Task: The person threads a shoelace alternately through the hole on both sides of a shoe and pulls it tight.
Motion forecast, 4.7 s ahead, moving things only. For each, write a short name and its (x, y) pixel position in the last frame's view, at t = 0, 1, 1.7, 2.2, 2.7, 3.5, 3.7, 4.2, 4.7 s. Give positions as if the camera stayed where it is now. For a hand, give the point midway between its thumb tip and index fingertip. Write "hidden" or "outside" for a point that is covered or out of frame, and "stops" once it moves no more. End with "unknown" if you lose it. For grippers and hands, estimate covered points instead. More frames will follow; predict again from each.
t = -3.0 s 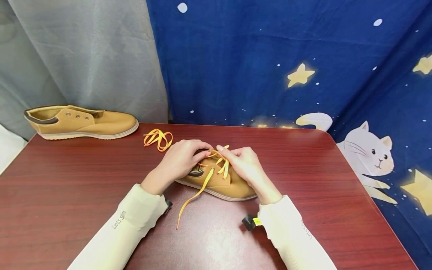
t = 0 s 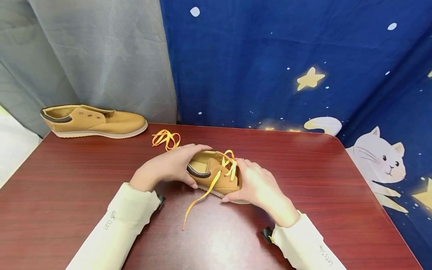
tan leather shoe: (223, 180) (253, 172) (286, 167) (291, 166) (287, 166) (287, 170) stops
yellow-orange shoelace: (223, 169) (254, 162) (286, 159) (291, 159) (286, 167) (290, 160) stops
left hand: (200, 169) (230, 164) (260, 161) (267, 157) (249, 153) (110, 131) (90, 120) (93, 121) (99, 121)
right hand: (223, 182) (253, 172) (283, 168) (288, 168) (272, 156) (189, 172) (169, 176) (134, 180) (133, 181)

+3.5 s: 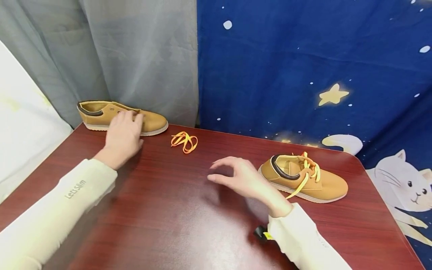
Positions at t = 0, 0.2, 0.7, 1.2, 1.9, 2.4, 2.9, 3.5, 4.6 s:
tan leather shoe: (123, 119) (124, 120) (124, 120) (123, 123) (126, 145) (148, 157) (177, 169) (208, 192) (218, 207)
left hand: (136, 128) (120, 117) (121, 117) (126, 118) (127, 147) (149, 154) (178, 169) (188, 191) (184, 147)
right hand: (206, 174) (188, 176) (155, 175) (153, 177) (166, 157) (179, 153) (209, 160) (238, 184) (262, 203)

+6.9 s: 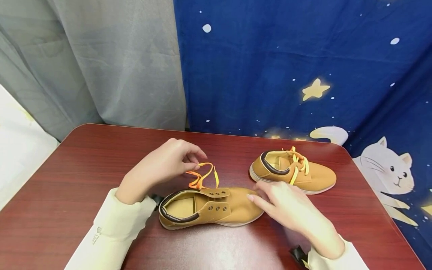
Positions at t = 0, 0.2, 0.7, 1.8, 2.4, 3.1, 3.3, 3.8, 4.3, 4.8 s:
yellow-orange shoelace: (203, 176) (207, 177) (222, 176) (222, 174) (215, 181) (216, 184) (217, 184) (219, 186) stops
left hand: (197, 165) (201, 167) (218, 180) (217, 188) (215, 206) (210, 205) (212, 203) (218, 208) (219, 201) (219, 210)
right hand: (247, 197) (235, 191) (220, 187) (226, 179) (232, 199) (226, 216) (225, 218) (225, 214) (225, 210) (230, 206)

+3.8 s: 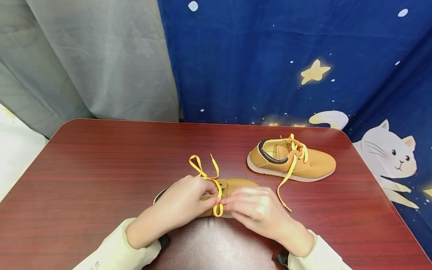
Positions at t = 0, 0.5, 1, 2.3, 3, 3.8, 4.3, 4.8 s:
yellow-orange shoelace: (213, 181) (215, 180) (216, 180) (217, 180) (217, 179) (221, 188) (210, 189) (194, 179)
left hand: (214, 203) (215, 196) (215, 206) (218, 212) (219, 208) (223, 194) (209, 197) (202, 212)
right hand: (221, 210) (221, 205) (227, 200) (219, 201) (219, 200) (224, 198) (222, 189) (226, 174)

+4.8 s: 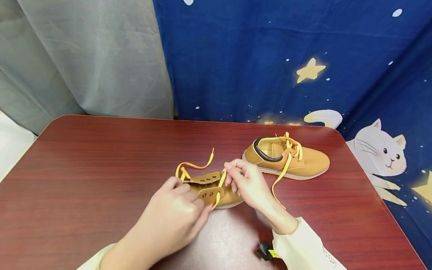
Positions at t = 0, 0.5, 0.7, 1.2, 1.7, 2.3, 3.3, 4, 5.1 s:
yellow-orange shoelace: (189, 177) (184, 179) (206, 221) (204, 218) (204, 216) (206, 215) (206, 215) (206, 213) (211, 161)
left hand: (197, 211) (205, 212) (198, 186) (211, 182) (207, 181) (206, 171) (213, 174) (210, 169) (189, 94)
right hand: (221, 172) (214, 176) (213, 179) (213, 181) (215, 179) (213, 184) (214, 184) (215, 176) (215, 177)

